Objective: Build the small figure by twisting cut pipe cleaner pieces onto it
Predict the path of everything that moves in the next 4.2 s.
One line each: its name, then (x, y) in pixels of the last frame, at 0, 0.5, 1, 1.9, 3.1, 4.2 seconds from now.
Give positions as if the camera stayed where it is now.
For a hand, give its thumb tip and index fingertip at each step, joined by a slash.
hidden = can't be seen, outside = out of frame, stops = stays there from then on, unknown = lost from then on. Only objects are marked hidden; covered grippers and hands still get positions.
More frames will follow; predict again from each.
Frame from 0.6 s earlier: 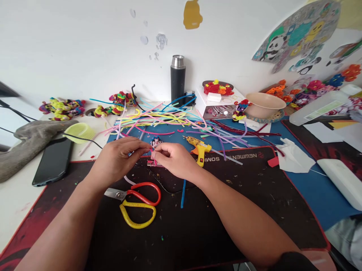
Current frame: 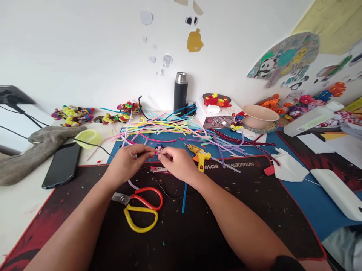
left hand: (157, 151)/(156, 155) (156, 153)/(154, 157) (153, 157)/(152, 161) (159, 151)/(155, 152) (155, 152)/(157, 155) (154, 150)/(155, 151)

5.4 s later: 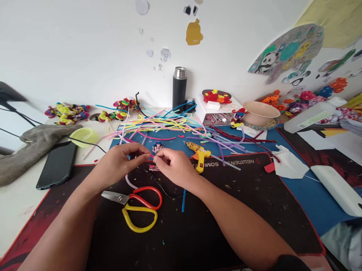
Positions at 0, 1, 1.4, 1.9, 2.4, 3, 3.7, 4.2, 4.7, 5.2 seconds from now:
short pink pipe cleaner piece: (152, 158) (150, 152) (153, 156) (150, 153) (151, 153) (151, 153) (157, 157) (152, 147) (154, 149) (155, 149)
left hand: (151, 154)/(150, 157) (149, 147)/(149, 148) (154, 156)/(154, 153) (152, 150)/(148, 150) (153, 153)/(149, 154) (153, 150)/(148, 153) (155, 155)/(156, 158) (153, 144)/(147, 149) (156, 147)/(148, 150) (157, 149)/(150, 152)
right hand: (154, 159)/(155, 164) (152, 156)/(154, 163) (149, 158)/(153, 165) (150, 157)/(154, 162) (152, 157)/(153, 162) (152, 155)/(153, 160) (157, 158)/(159, 161) (155, 148)/(159, 151) (157, 148)/(159, 151) (157, 152)/(160, 156)

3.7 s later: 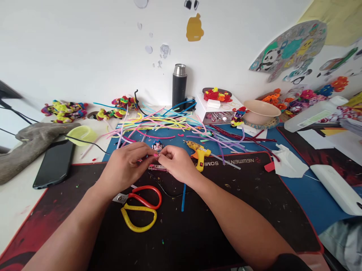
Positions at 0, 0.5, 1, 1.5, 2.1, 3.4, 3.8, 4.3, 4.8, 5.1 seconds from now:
short pink pipe cleaner piece: (157, 156) (152, 146) (154, 148) (155, 148) (154, 150) (155, 151) (156, 149) (155, 151) (156, 152) (155, 148)
left hand: (155, 154)/(156, 157) (153, 143)/(146, 148) (156, 146)/(148, 149) (157, 148)/(150, 151) (158, 148)/(151, 150) (158, 150)/(153, 153) (158, 148)/(151, 150) (158, 151)/(151, 153) (154, 150)/(152, 153) (158, 147)/(151, 150)
right hand: (157, 157)/(159, 160) (155, 147)/(159, 150) (157, 147)/(159, 150) (157, 151)/(161, 155) (155, 153)/(156, 154) (157, 154)/(156, 157) (158, 149)/(158, 151) (160, 153)/(160, 156) (160, 156)/(159, 157) (157, 151)/(158, 152)

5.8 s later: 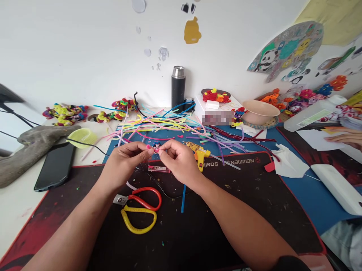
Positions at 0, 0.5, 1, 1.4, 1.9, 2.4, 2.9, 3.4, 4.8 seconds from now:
left hand: (158, 152)/(150, 154) (158, 152)/(153, 155) (156, 151)/(150, 151) (158, 151)/(151, 152) (153, 156)/(153, 158) (155, 148)/(149, 150) (149, 146)/(146, 151) (150, 150)/(149, 152) (159, 154)/(152, 155)
right hand: (159, 151)/(160, 154) (157, 159)/(159, 161) (156, 150)/(157, 152) (156, 150)/(158, 152) (157, 158)/(157, 161) (155, 151)/(156, 152) (158, 152)/(158, 154) (158, 154)/(159, 156) (156, 151)/(157, 154)

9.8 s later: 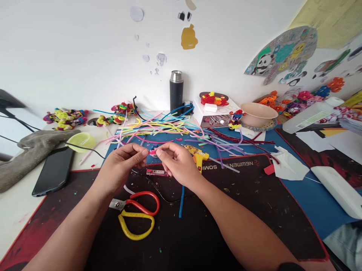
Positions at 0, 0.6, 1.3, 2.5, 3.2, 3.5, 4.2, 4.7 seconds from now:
left hand: (153, 152)/(147, 156) (155, 156)/(149, 158) (148, 150)/(144, 156) (153, 154)/(148, 159) (157, 159)/(152, 156) (156, 156)/(150, 156) (158, 160)/(155, 160) (158, 161)/(155, 165)

